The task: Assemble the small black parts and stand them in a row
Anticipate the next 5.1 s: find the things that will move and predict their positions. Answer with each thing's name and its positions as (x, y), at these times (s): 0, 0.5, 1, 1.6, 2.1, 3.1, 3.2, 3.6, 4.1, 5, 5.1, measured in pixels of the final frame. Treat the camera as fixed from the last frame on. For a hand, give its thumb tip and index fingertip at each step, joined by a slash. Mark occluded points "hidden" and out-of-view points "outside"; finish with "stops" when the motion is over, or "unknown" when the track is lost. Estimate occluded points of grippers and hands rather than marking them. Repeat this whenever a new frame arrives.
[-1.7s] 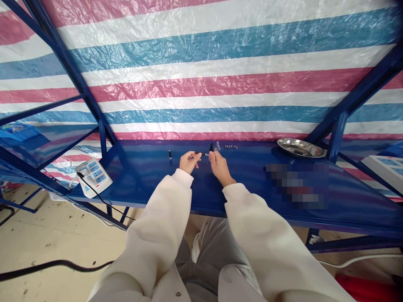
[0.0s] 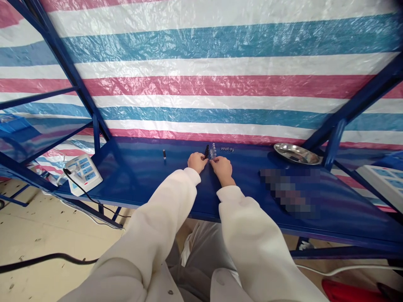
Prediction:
small black part: (164, 154) (164, 154) (164, 154) (165, 154) (186, 159) (194, 159) (194, 159) (193, 159) (190, 160) (194, 160) (199, 161)
small clear tube: hidden hidden hidden hidden (191, 161) (198, 159) (198, 159) (197, 159) (195, 160) (212, 162) (213, 161)
left hand: (208, 160)/(207, 159) (205, 162)/(201, 158) (174, 152)/(154, 146) (171, 149)/(165, 149) (188, 154)/(187, 152) (193, 155)/(191, 160) (192, 154)/(190, 161) (191, 152)/(188, 163) (187, 151)/(188, 161) (199, 162)/(198, 161) (204, 164)/(202, 163)
right hand: (212, 160)/(213, 161) (211, 162)/(213, 162) (211, 161)/(211, 167) (207, 158)/(209, 168) (200, 158)/(202, 165) (201, 156)/(201, 165) (200, 156)/(201, 165) (200, 157)/(200, 165) (196, 161)/(195, 161) (212, 165)/(212, 166) (213, 164)/(213, 165)

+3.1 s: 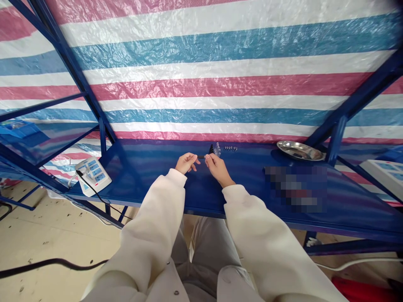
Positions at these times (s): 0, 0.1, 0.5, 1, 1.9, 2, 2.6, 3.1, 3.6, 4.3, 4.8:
small black part: (200, 158) (200, 158) (199, 158) (196, 159) (199, 159) (204, 160) (210, 161) (210, 160) (211, 159) (199, 158) (197, 158)
small clear tube: (204, 158) (204, 158) (203, 158) (201, 159) (217, 161) (218, 160) (217, 161) (217, 162) (217, 161) (209, 160) (207, 160)
left hand: (199, 154)/(197, 159) (198, 153)/(196, 160) (197, 151)/(194, 162) (193, 150)/(193, 161) (204, 161)/(203, 160) (209, 163)/(207, 162) (214, 165)/(210, 164) (209, 166)/(210, 156) (210, 163)/(213, 158) (197, 158)/(195, 158) (195, 157)/(193, 158)
right hand: (206, 155)/(207, 164) (206, 155)/(206, 164) (205, 156)/(206, 164) (202, 160)/(200, 160) (217, 164)/(216, 164) (218, 162)/(218, 164) (216, 165)/(218, 164) (216, 166)/(219, 164) (216, 166)/(218, 164) (216, 166)/(214, 167) (210, 165)/(209, 161)

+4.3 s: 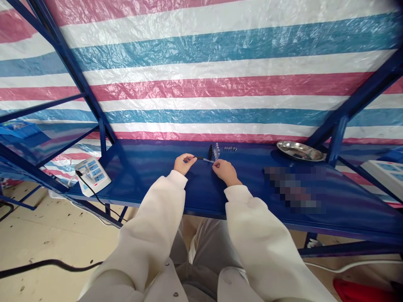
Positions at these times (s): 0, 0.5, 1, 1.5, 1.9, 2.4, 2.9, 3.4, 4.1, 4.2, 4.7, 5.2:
small black part: (198, 159) (195, 159) (196, 159) (194, 159) (191, 156) (197, 157) (198, 157) (199, 160) (196, 158) (192, 158) (169, 153) (170, 154)
left hand: (196, 159)/(194, 159) (194, 158)/(192, 159) (194, 159)/(192, 159) (193, 158)/(191, 158) (190, 156)/(189, 156) (195, 157)/(193, 156) (197, 158)/(195, 157) (199, 160)/(198, 158) (203, 162)/(201, 163) (200, 160)/(197, 162) (171, 157)/(170, 158) (172, 160)/(171, 159)
right hand: (216, 167)/(213, 168) (210, 165)/(209, 162) (209, 165)/(212, 164) (206, 166)/(206, 167) (204, 162)/(205, 161) (206, 156)/(206, 157) (213, 154)/(206, 157) (208, 156)/(205, 166) (204, 155)/(206, 169) (204, 155)/(205, 169) (204, 158)/(207, 170) (229, 152)/(230, 152)

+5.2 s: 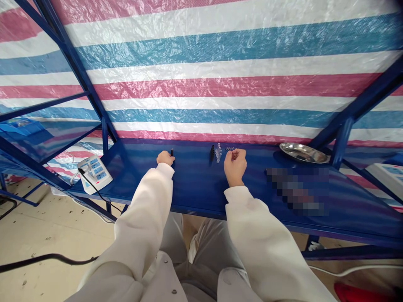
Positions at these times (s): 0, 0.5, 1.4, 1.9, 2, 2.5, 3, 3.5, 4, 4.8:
small black part: hidden (211, 159) (202, 158) (200, 157) (200, 157) (199, 158) (199, 156) (179, 154) stops
small clear tube: hidden (219, 159) (218, 156) (207, 158) (207, 160) (203, 160) (202, 159) hidden hidden hidden
left hand: (174, 159)/(172, 158) (205, 166)/(207, 154) (201, 159)/(202, 159) (198, 156)/(197, 155) (198, 156)/(198, 155) (202, 159)/(200, 156) (203, 160)/(201, 160) (181, 155)/(180, 156) (178, 156)/(176, 158) (178, 157)/(177, 158)
right hand: (231, 152)/(232, 152) (219, 164)/(222, 162) (217, 162)/(217, 163) (209, 163)/(209, 166) (209, 164)/(209, 166) (205, 163)/(205, 164) (203, 162)/(203, 164) (202, 163)/(199, 161) stops

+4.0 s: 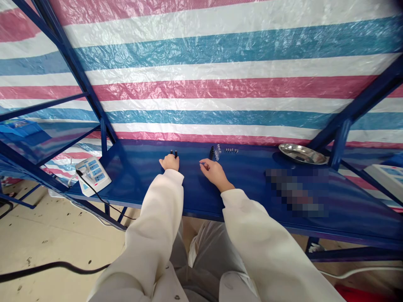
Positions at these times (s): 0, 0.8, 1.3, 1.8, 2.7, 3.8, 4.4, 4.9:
small black part: hidden hidden hidden hidden (212, 153) (193, 158) (196, 157) (200, 157)
small clear tube: hidden hidden hidden hidden (217, 155) (215, 157) (207, 155) (207, 157)
left hand: (177, 157)/(176, 159) (177, 158)/(176, 159) (177, 158)/(176, 159) (178, 157)/(177, 160) (206, 163)/(214, 152) (195, 158)/(193, 158) (196, 157)/(193, 157) (198, 156)/(196, 155)
right hand: (202, 165)/(199, 164) (202, 165)/(199, 164) (202, 165)/(199, 164) (204, 165)/(202, 165) (216, 165)/(213, 161) (210, 165)/(210, 161) (213, 157)/(212, 158) (212, 157)/(211, 158)

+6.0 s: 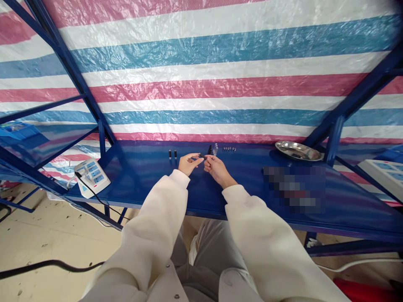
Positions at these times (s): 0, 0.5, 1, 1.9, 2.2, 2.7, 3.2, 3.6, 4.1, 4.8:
small black part: (198, 157) (200, 157) (181, 153) stops
small black part: hidden hidden hidden hidden hidden (212, 152) (205, 154) (197, 159) (193, 156) (198, 156)
small clear tube: hidden hidden hidden hidden hidden (215, 152) (215, 152) (214, 153) (205, 154) (206, 155)
left hand: (204, 159)/(201, 155) (205, 161)/(204, 162) (182, 157)/(182, 158) (182, 157)/(180, 158) (191, 158)/(189, 160) (209, 159)/(213, 148) (204, 155)/(204, 155) (198, 159)/(197, 158) (193, 156)/(193, 156) (195, 156)/(194, 156)
right hand: (205, 155)/(207, 157) (203, 156)/(204, 160) (201, 158)/(204, 160) (201, 159)/(205, 161) (210, 160)/(208, 162) (213, 161)/(213, 156) (210, 160)/(211, 155) (210, 159)/(212, 155) (205, 161)/(202, 160) (211, 153)/(210, 154)

